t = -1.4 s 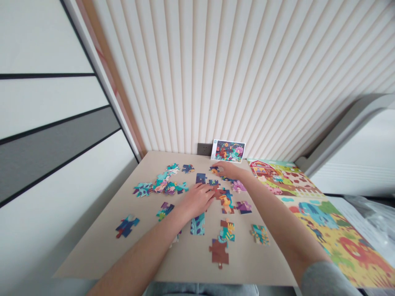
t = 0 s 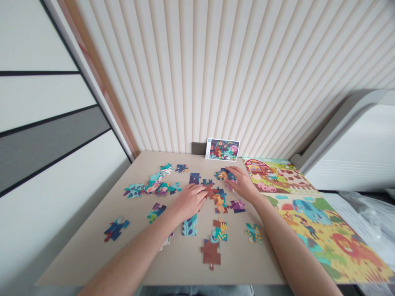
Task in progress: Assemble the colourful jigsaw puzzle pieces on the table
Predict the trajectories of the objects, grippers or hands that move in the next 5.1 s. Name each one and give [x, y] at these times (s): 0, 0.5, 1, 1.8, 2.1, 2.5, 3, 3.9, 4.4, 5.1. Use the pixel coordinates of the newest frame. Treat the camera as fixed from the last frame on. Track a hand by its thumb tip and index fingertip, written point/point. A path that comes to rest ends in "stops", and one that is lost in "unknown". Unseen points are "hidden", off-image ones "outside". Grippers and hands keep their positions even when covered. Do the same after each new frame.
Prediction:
navy and orange puzzle piece: [223, 174] [219, 180] [229, 171] [219, 173] [210, 174] stops
long blue puzzle strip with leaf pattern: [191, 216] [191, 216] [191, 216] [191, 216] [191, 216] [191, 216] [191, 216] [191, 216] [191, 216] [192, 208]
left hand: [206, 197]/[210, 196] [206, 198]/[210, 195] [206, 198]/[210, 195] [206, 198]/[210, 195] [205, 198]/[209, 197] [204, 198]/[209, 197] [205, 199]/[210, 197] [204, 200]/[209, 198] [204, 200]/[210, 198] [201, 198]/[201, 184]
right hand: [227, 180]/[224, 168] [222, 184]/[218, 174] [230, 174]/[230, 165] [223, 176]/[221, 168] [214, 178]/[211, 172] [216, 178]/[211, 172] [215, 178]/[210, 171] [230, 166]/[224, 161] [249, 159]/[244, 153] [227, 190]/[223, 178]

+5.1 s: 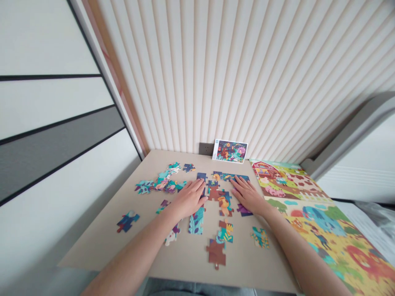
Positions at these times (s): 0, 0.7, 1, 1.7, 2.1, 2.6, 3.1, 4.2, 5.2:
long blue puzzle strip with leaf pattern: [199, 207] [193, 207] [193, 206] [192, 202] stops
left hand: [207, 198]/[208, 184] [202, 198]/[202, 185] [202, 198]/[202, 185] [213, 209]/[219, 195] [213, 210]/[218, 195] [211, 205]/[217, 193] [208, 203]/[214, 194] [172, 246]/[182, 227] [162, 258]/[172, 236]
right hand: [234, 191]/[230, 180] [234, 187]/[230, 177] [225, 182]/[220, 174] [215, 175]/[211, 171] [215, 177]/[211, 174] [217, 176]/[212, 172] [222, 181]/[217, 178] [229, 253]/[219, 239] [221, 259]/[212, 247]

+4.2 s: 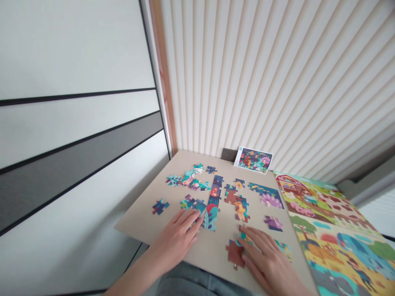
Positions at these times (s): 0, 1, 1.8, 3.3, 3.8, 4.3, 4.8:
left hand: [196, 235]/[205, 221] [186, 244]/[196, 227] [187, 240]/[198, 223] [188, 240]/[198, 223] [187, 239]/[198, 223] [186, 241]/[195, 224] [212, 173]/[213, 168]

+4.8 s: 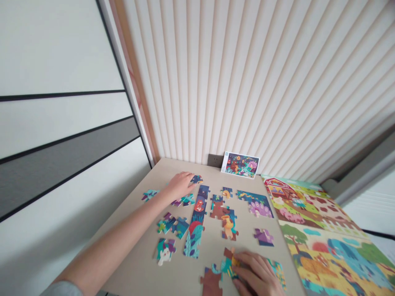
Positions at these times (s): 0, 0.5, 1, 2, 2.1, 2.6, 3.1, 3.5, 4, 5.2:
dark blue puzzle piece: [197, 179] [197, 179] [197, 179] [195, 178] [196, 178] [206, 179] [214, 188] stops
left hand: [196, 183]/[197, 177] [187, 182]/[188, 174] [181, 189]/[186, 180] [195, 182]/[198, 175] [196, 182]/[197, 174] [204, 184]/[207, 173] [213, 196]/[217, 183] [209, 192]/[214, 180] [203, 206]/[207, 192] [204, 201]/[211, 190]
right hand: [239, 277]/[234, 270] [239, 277]/[234, 269] [240, 279]/[233, 270] [239, 278]/[232, 269] [239, 278]/[232, 269] [240, 281]/[233, 272] [229, 207]/[224, 200] [216, 194]/[211, 184] [218, 192]/[215, 187] [216, 208]/[217, 201]

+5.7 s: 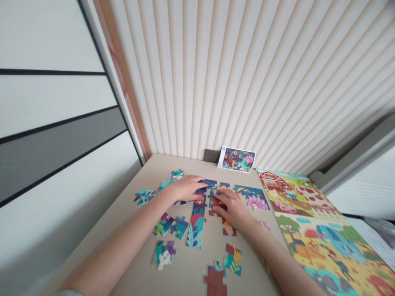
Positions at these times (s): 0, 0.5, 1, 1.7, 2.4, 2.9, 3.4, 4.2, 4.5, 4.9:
right hand: [215, 208]/[213, 197] [213, 206]/[211, 194] [213, 205]/[211, 195] [218, 211]/[215, 200] [219, 201]/[214, 197] [221, 203]/[214, 200] [222, 202]/[215, 196] [222, 202]/[215, 194] [222, 200]/[216, 195] [223, 198]/[215, 195]

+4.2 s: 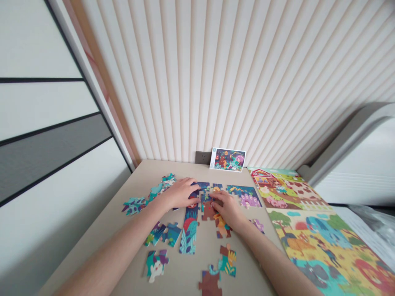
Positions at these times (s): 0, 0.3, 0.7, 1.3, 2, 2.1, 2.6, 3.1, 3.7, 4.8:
brown and orange puzzle section: [217, 218] [217, 218] [217, 218] [217, 218] [210, 214] [209, 213] [211, 213] [211, 215] [206, 211] [206, 212]
right hand: [215, 203]/[208, 196] [215, 201]/[209, 196] [216, 200]/[208, 197] [213, 198]/[206, 198] [212, 204]/[205, 200] [208, 215]/[205, 209] [213, 215]/[206, 208] [211, 220]/[207, 210] [206, 213]/[201, 210] [205, 210]/[204, 211]

